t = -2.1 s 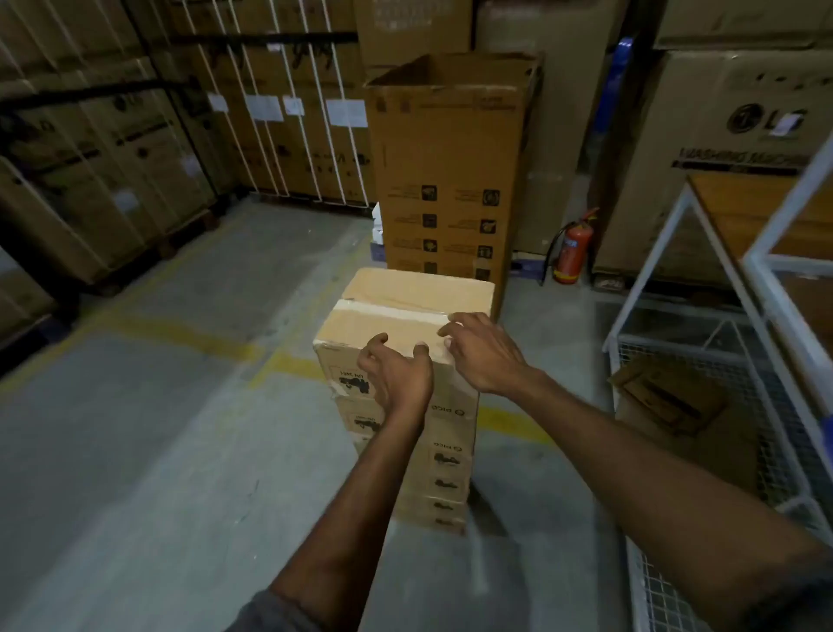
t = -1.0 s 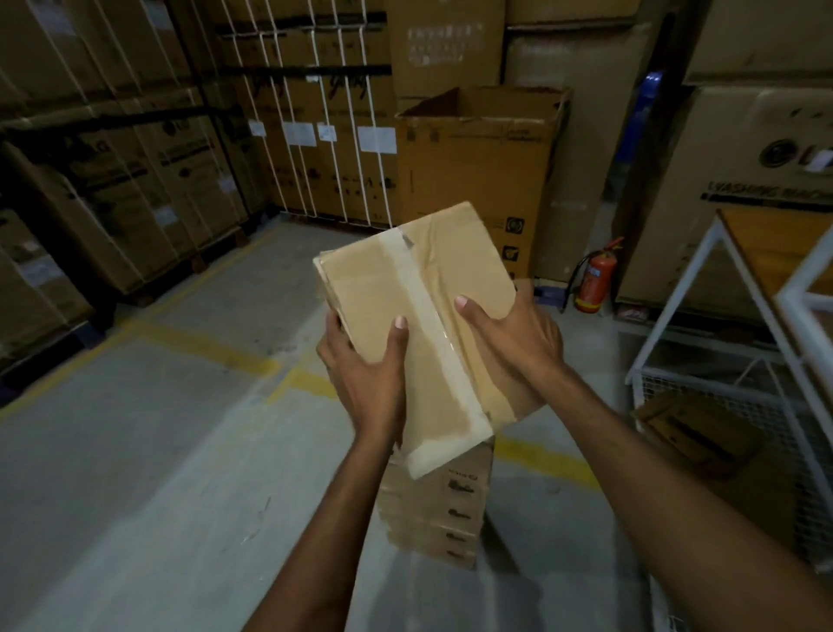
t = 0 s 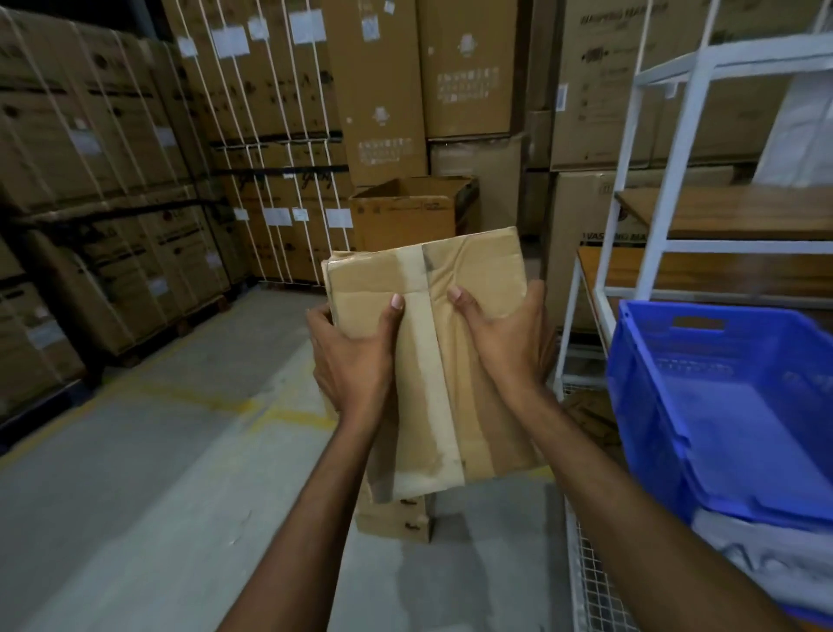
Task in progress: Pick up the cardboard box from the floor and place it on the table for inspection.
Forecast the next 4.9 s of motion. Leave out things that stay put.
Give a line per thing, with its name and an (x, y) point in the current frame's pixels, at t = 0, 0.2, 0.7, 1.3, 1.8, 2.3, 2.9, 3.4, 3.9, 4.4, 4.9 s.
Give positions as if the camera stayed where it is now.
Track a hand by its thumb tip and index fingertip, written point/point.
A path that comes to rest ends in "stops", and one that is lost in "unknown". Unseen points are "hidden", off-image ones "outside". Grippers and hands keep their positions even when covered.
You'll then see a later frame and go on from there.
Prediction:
punctured cardboard box with pale tape: (436, 362) (453, 362) (572, 442) hidden hidden hidden hidden hidden hidden outside outside
left hand: (402, 299)/(338, 307) (413, 366)/(338, 302) (446, 479)/(328, 324) unknown
right hand: (453, 292)/(511, 287) (488, 326)/(563, 271) (656, 535)/(800, 355) unknown

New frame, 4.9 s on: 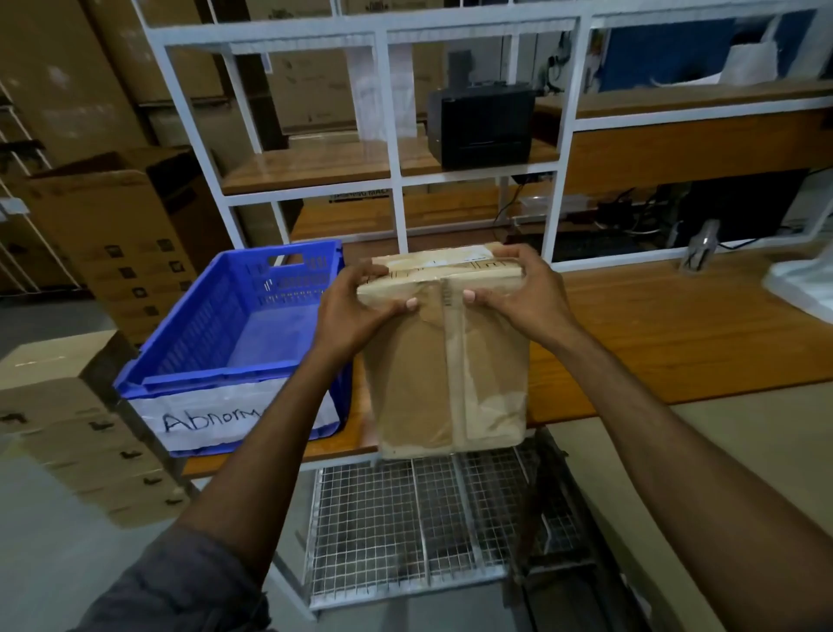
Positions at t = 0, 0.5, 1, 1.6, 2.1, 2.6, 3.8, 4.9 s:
punctured cardboard box with pale tape: (445, 352) (438, 328) (437, 319) (445, 286) (446, 298) (450, 313) (431, 270) (450, 331)
left hand: (414, 300)/(385, 268) (418, 304)/(359, 270) (423, 389)/(370, 361) (417, 309)/(371, 286) (430, 316)/(372, 272) (435, 333)/(398, 261) (449, 330)/(399, 289) (406, 229)/(378, 241)
right hand: (463, 300)/(493, 253) (454, 297)/(502, 253) (459, 379)/(504, 323) (476, 309)/(513, 259) (478, 327)/(533, 237) (467, 347)/(521, 299) (467, 296)/(463, 295) (455, 234)/(468, 209)

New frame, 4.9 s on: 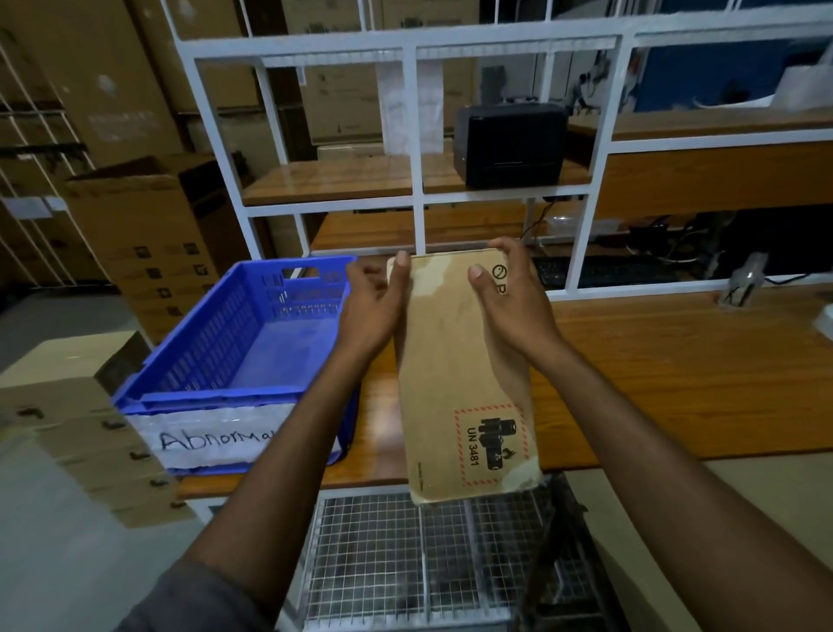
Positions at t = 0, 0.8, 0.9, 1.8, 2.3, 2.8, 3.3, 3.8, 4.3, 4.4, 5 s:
punctured cardboard box with pale tape: (462, 371) (451, 335) (451, 335) (447, 363) (450, 315) (467, 303) (477, 313) (455, 332) (467, 287) (471, 298) (450, 308)
left hand: (419, 260)/(390, 268) (444, 394)/(403, 335) (441, 395)/(401, 348) (430, 350)/(395, 310) (419, 344)/(386, 345) (439, 385)/(415, 334) (442, 391)/(419, 339) (414, 293)/(415, 309) (435, 367)/(403, 298) (439, 365)/(407, 295) (410, 332)/(404, 327)
right hand: (474, 266)/(489, 238) (461, 385)/(495, 336) (460, 389)/(498, 343) (473, 362)/(500, 299) (458, 357)/(487, 300) (493, 373)/(521, 308) (490, 371)/(535, 322) (474, 397)/(502, 331) (474, 369)/(505, 330) (479, 386)/(511, 328) (472, 407)/(504, 341)

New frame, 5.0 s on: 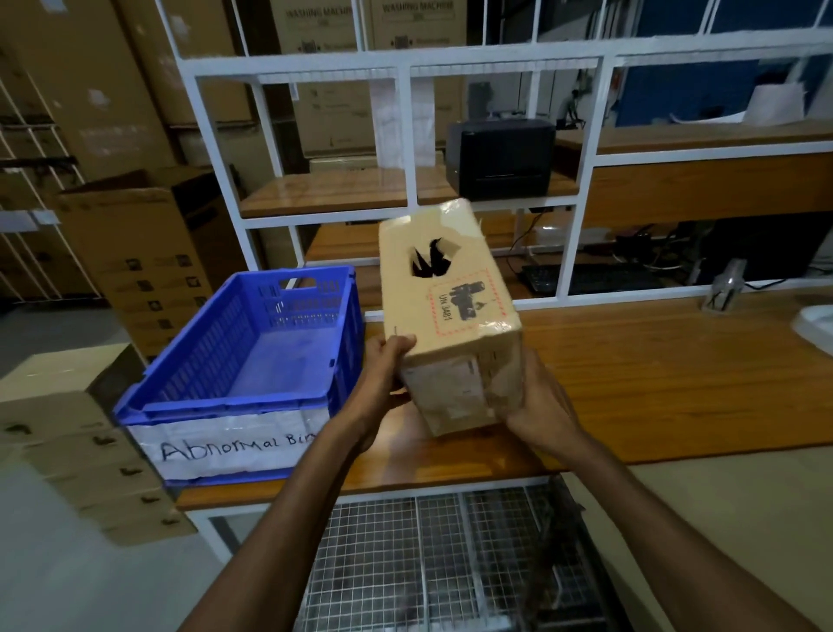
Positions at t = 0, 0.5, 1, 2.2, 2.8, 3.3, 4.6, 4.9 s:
punctured cardboard box with pale tape: (449, 313) (455, 250) (398, 236) (442, 266) (351, 187) (284, 238) (313, 309) (314, 306)
left hand: (412, 336)/(405, 332) (422, 294)/(390, 272) (405, 279)/(341, 265) (416, 224)/(339, 191) (236, 186)/(234, 149) (146, 202)/(148, 185) (210, 278)/(204, 242) (204, 284)/(185, 240)
right hand: (472, 408)/(501, 344) (479, 321)/(511, 267) (457, 354)/(477, 273) (489, 265)/(580, 172) (383, 230)/(442, 153) (277, 250)/(292, 183) (283, 290)/(299, 241) (280, 291)/(291, 234)

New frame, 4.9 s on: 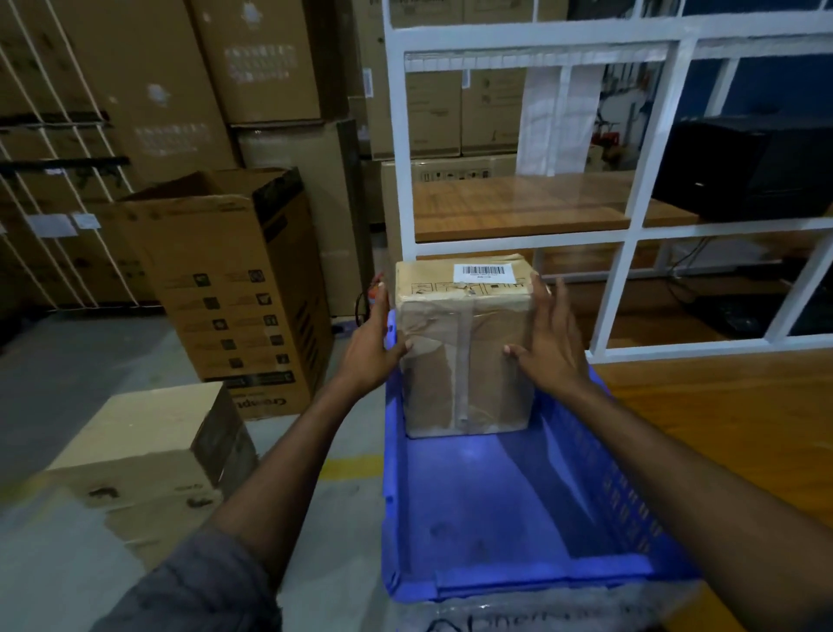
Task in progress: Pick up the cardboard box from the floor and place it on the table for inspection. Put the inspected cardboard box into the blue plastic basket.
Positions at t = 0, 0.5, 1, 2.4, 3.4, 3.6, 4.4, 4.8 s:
cardboard box with clear tape: (150, 443) (150, 443) (150, 443) (139, 422) outside outside hidden outside
left hand: (413, 340)/(384, 279) (277, 347)/(264, 326) (79, 398)/(70, 390) (140, 429)/(99, 452) outside outside unknown
right hand: (504, 348)/(535, 272) (329, 328)/(328, 306) (168, 400)/(170, 372) (162, 390)/(178, 372) (78, 315)/(199, 277) (128, 323)/(272, 304) unknown

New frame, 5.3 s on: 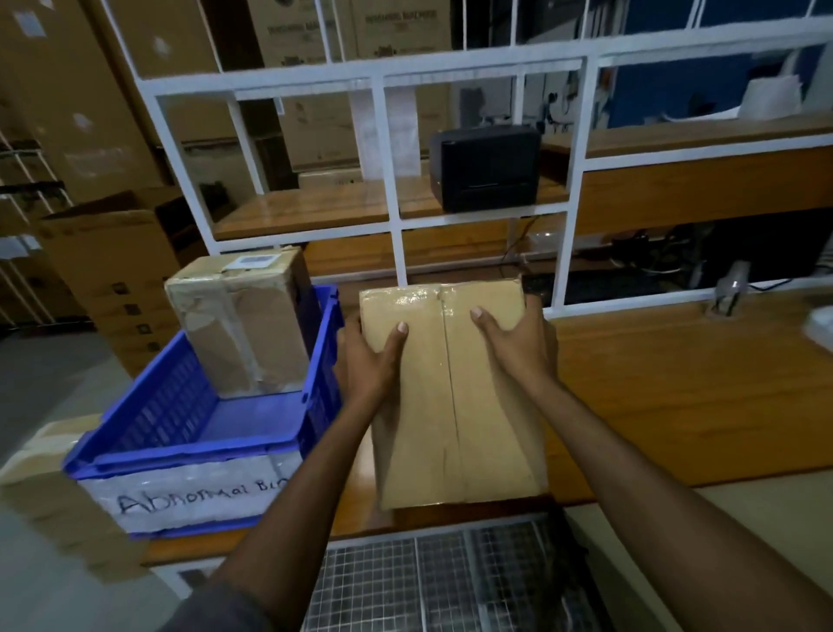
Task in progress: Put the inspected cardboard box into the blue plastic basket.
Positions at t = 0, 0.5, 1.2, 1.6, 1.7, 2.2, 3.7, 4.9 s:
cardboard box with clear tape: (453, 394) (448, 370) (443, 368) (450, 390) (449, 381) (461, 345) (442, 365) (439, 418)
left hand: (406, 321)/(365, 308) (427, 396)/(376, 357) (436, 454)/(384, 380) (411, 379)/(356, 353) (403, 374)/(353, 355) (412, 376)/(362, 293) (413, 392)/(362, 337) (415, 476)/(366, 407)
right hand: (472, 310)/(508, 296) (468, 395)/(508, 332) (483, 449)/(514, 357) (488, 368)/(529, 312) (490, 372)/(525, 306) (510, 339)/(536, 270) (470, 392)/(508, 327) (482, 473)/(496, 398)

